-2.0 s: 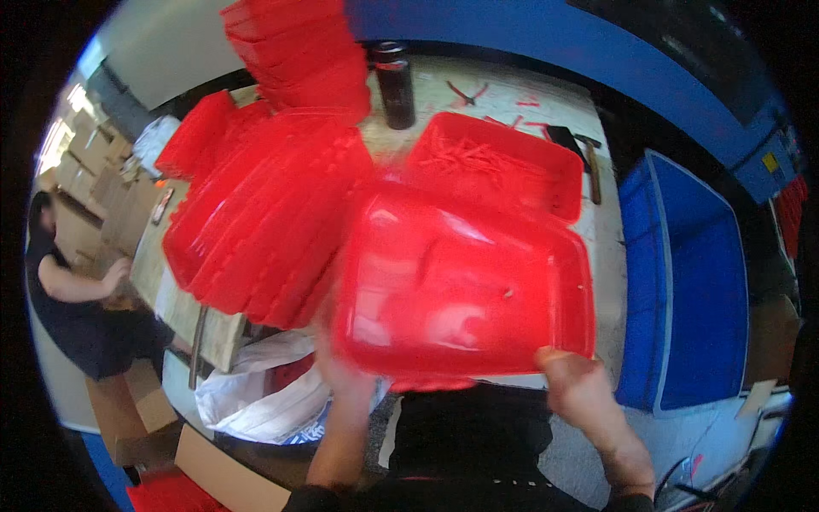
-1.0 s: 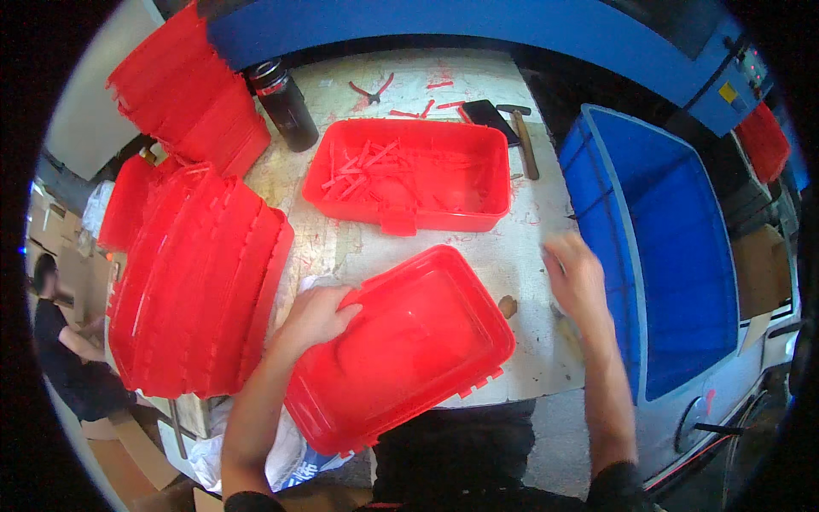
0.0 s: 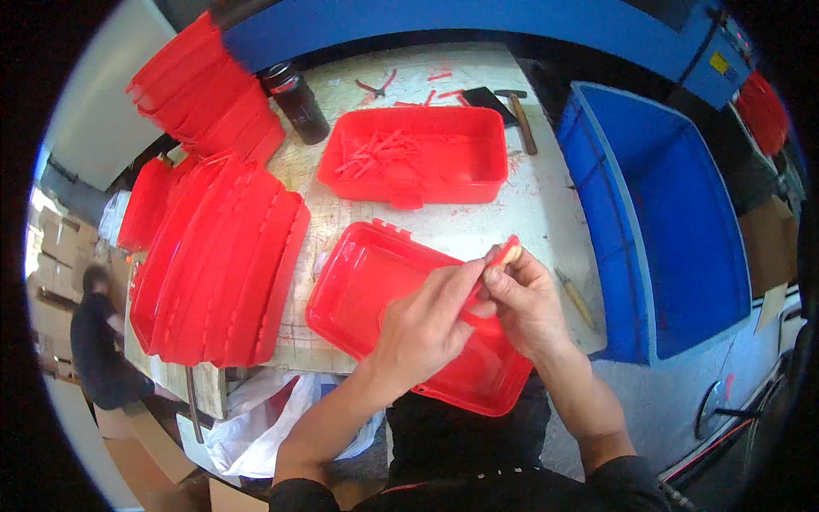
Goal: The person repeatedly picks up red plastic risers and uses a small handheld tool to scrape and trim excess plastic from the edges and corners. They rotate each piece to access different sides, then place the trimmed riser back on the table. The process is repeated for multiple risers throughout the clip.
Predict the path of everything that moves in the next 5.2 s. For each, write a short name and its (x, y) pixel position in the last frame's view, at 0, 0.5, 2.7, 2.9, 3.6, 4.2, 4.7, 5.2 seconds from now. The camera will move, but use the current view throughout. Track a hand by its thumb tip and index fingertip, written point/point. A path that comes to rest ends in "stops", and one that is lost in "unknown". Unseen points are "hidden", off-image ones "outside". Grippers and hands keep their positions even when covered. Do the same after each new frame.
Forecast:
red plastic toolbox lid: (412, 314) (412, 314) (432, 363) (429, 362) (427, 358) (430, 356) stops
small red plastic pin: (500, 257) (502, 314) hidden hidden (448, 272) (445, 264) (452, 266) hidden
left hand: (488, 307)/(471, 255) (515, 347)/(503, 366) (439, 270)/(431, 258) (445, 272)/(434, 259) (436, 272)/(433, 263) (434, 272)/(424, 266) (433, 271)/(426, 268) (435, 269)/(430, 263)
right hand: (488, 272)/(485, 259) (501, 321)/(483, 310) (462, 263)/(472, 273) (459, 261)/(473, 275) (456, 274)/(446, 282) (452, 265)/(447, 268) (457, 265)/(457, 268) (455, 273)/(451, 286)

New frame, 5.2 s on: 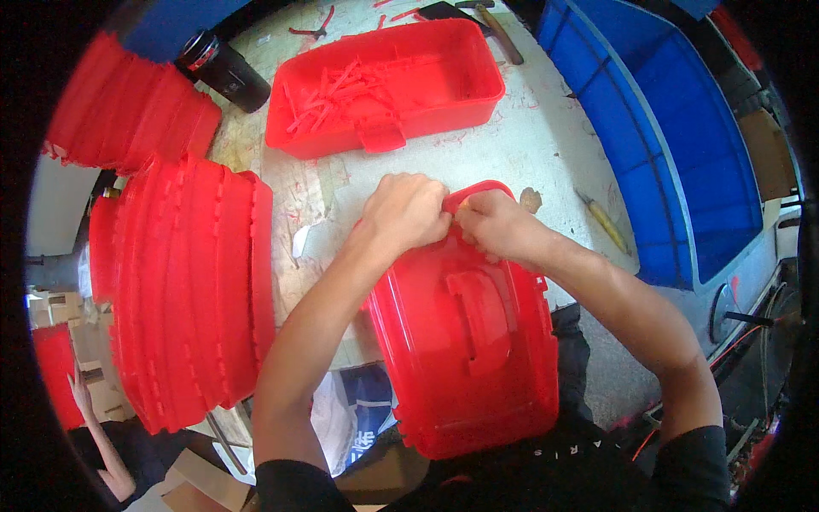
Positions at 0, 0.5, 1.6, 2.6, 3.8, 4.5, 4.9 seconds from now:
right hand: (464, 217)/(462, 233) (475, 221)/(481, 214) (479, 199)/(477, 182) (467, 193)/(471, 177) (475, 208)/(460, 173) (474, 210)/(472, 188) (449, 216)/(452, 227)

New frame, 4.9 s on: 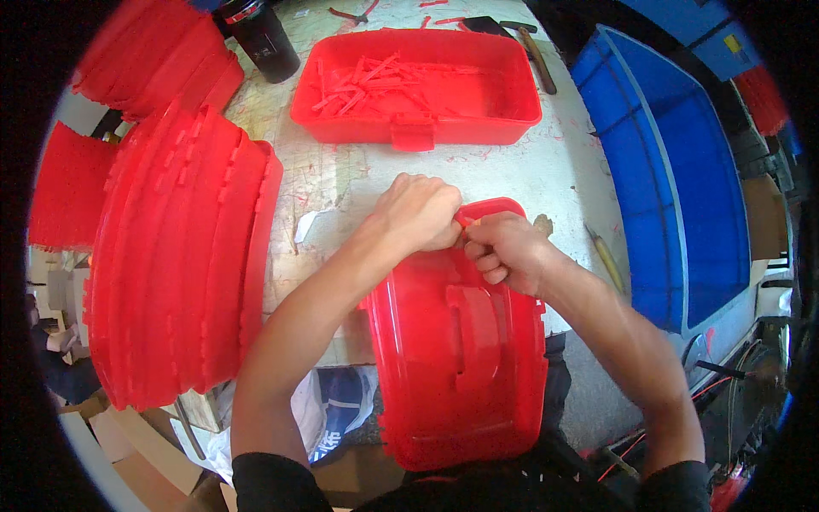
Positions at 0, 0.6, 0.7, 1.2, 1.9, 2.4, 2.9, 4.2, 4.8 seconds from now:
red plastic toolbox lid: (458, 338) (456, 337) (455, 338) (455, 339) (455, 339) (456, 336) (462, 330) (453, 321) (481, 307)
left hand: (446, 225)/(436, 216) (439, 227)/(433, 216) (440, 224)/(435, 215) (447, 230)/(436, 219) (434, 221)/(431, 214) (438, 216)/(436, 210) (440, 226)/(482, 201) (475, 168)/(478, 190) (466, 165)/(486, 174)
right hand: (466, 228)/(468, 240) (464, 221)/(459, 232) (469, 225)/(460, 239) (468, 226)/(462, 235) (468, 216)/(463, 227) (457, 217)/(461, 230) (467, 213)/(474, 218) (455, 209)/(440, 219) (440, 241)/(447, 233)

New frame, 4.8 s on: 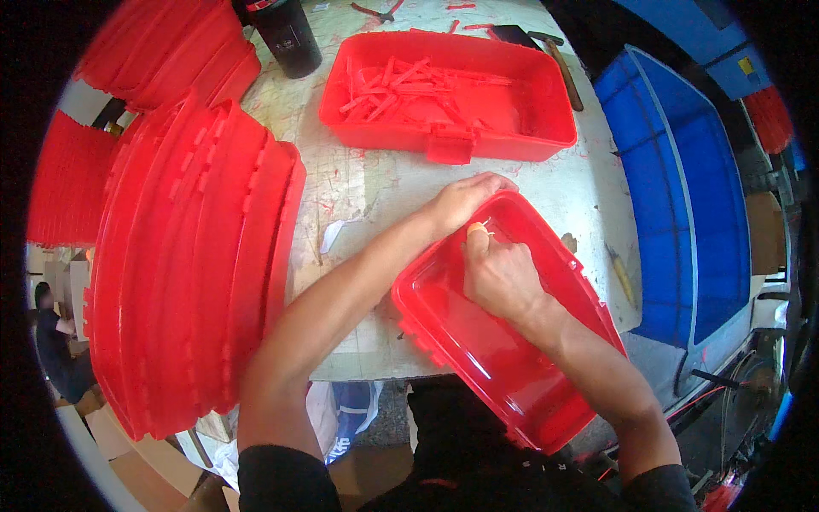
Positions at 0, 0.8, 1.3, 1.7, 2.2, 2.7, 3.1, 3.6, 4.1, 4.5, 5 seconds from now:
red plastic toolbox lid: (507, 323) (529, 319) (538, 318) (544, 309) (550, 311) (549, 319) (480, 341) (495, 380) (566, 330) (596, 292) (552, 245)
small red plastic pin: hidden hidden hidden hidden hidden (631, 245) (539, 344) (511, 385) (509, 350) (491, 345) (523, 347)
left hand: (497, 180)/(515, 190) (483, 201)/(508, 204) (479, 207)/(503, 210) (469, 207)/(495, 208) (463, 207)/(486, 205) (440, 308)/(444, 272) (462, 211)/(456, 172) (360, 470)/(264, 430) (572, 390)/(604, 271) unknown
right hand: (470, 256)/(477, 249) (475, 254)/(474, 268) (469, 295)/(473, 280) (468, 280)/(474, 285) (477, 299)/(473, 275) (642, 259)/(639, 245) (557, 346)/(547, 335) (511, 398)/(511, 379) (518, 363)/(513, 356) (502, 354)/(499, 353) (530, 356)/(521, 363)

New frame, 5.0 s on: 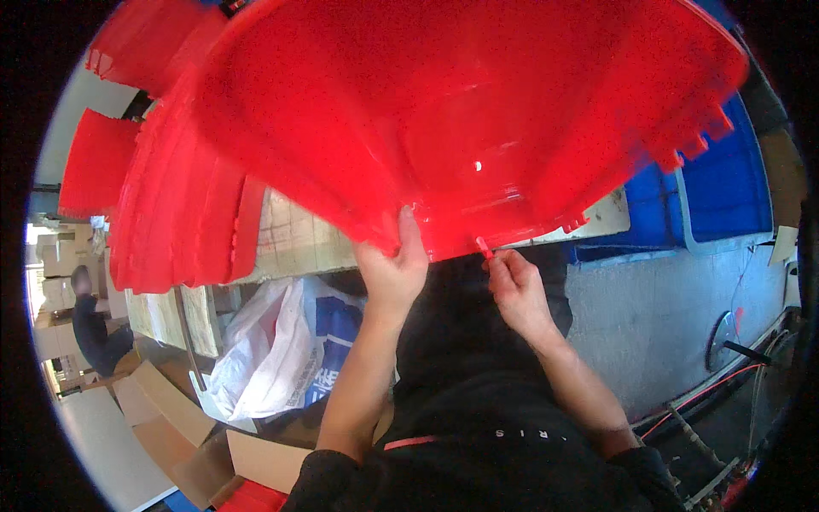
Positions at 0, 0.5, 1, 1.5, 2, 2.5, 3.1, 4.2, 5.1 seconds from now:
red plastic toolbox lid: (467, 115) (465, 125) (465, 125) (446, 144) (366, 240) (428, 259) (483, 130) (528, 107) (453, 182)
wooden-handled hammer: hidden hidden hidden hidden outside outside (542, 304) (536, 261) (585, 97)
small red plastic pin: (485, 248) (477, 254) (472, 273) (451, 280) hidden hidden (469, 277) (469, 254) hidden
left hand: (407, 216)/(391, 197) (414, 265)/(398, 250) (453, 244)/(480, 259) (446, 260)/(461, 273) (415, 275)/(432, 266) (440, 270)/(452, 273) (461, 256)/(465, 257) (472, 255)/(472, 259) (380, 284)/(391, 292)
right hand: (493, 258)/(486, 269) (483, 263)/(478, 274) (479, 288)/(482, 290) (548, 259)/(556, 224) (528, 33)/(533, 27) outside/(541, 16) (549, 348)/(559, 315) (536, 300)/(544, 268) (592, 142)/(601, 122)

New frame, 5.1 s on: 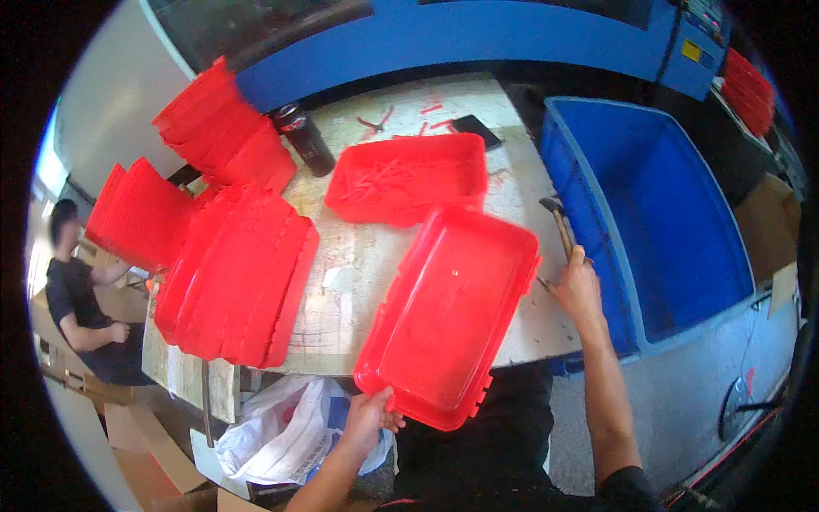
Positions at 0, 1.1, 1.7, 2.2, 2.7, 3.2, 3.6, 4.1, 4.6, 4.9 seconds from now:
red plastic toolbox lid: (450, 316) (422, 317) (422, 317) (430, 326) (426, 351) (426, 357) (430, 347) (446, 349) (421, 367) (434, 360)
small red plastic pin: hidden (422, 143) (525, 341) (510, 451) (532, 314) (540, 330) (546, 343) (555, 366) hidden hidden
left hand: (389, 390)/(398, 397) (355, 341)/(329, 316) (530, 372)/(518, 365) (508, 335)/(518, 311) (441, 286)/(443, 281) (407, 284)/(413, 275) (350, 341)/(355, 333) (524, 349)/(542, 341) (448, 283)/(436, 273) (432, 279)/(421, 267)
right hand: (568, 272)/(576, 252) (422, 151)/(419, 156) (535, 367)/(532, 340) (524, 448)/(524, 445) (530, 337)/(537, 330) (451, 280)/(454, 271) (553, 350)/(546, 351) (564, 365)/(546, 374) (479, 316)/(482, 311) (465, 286)/(476, 287)

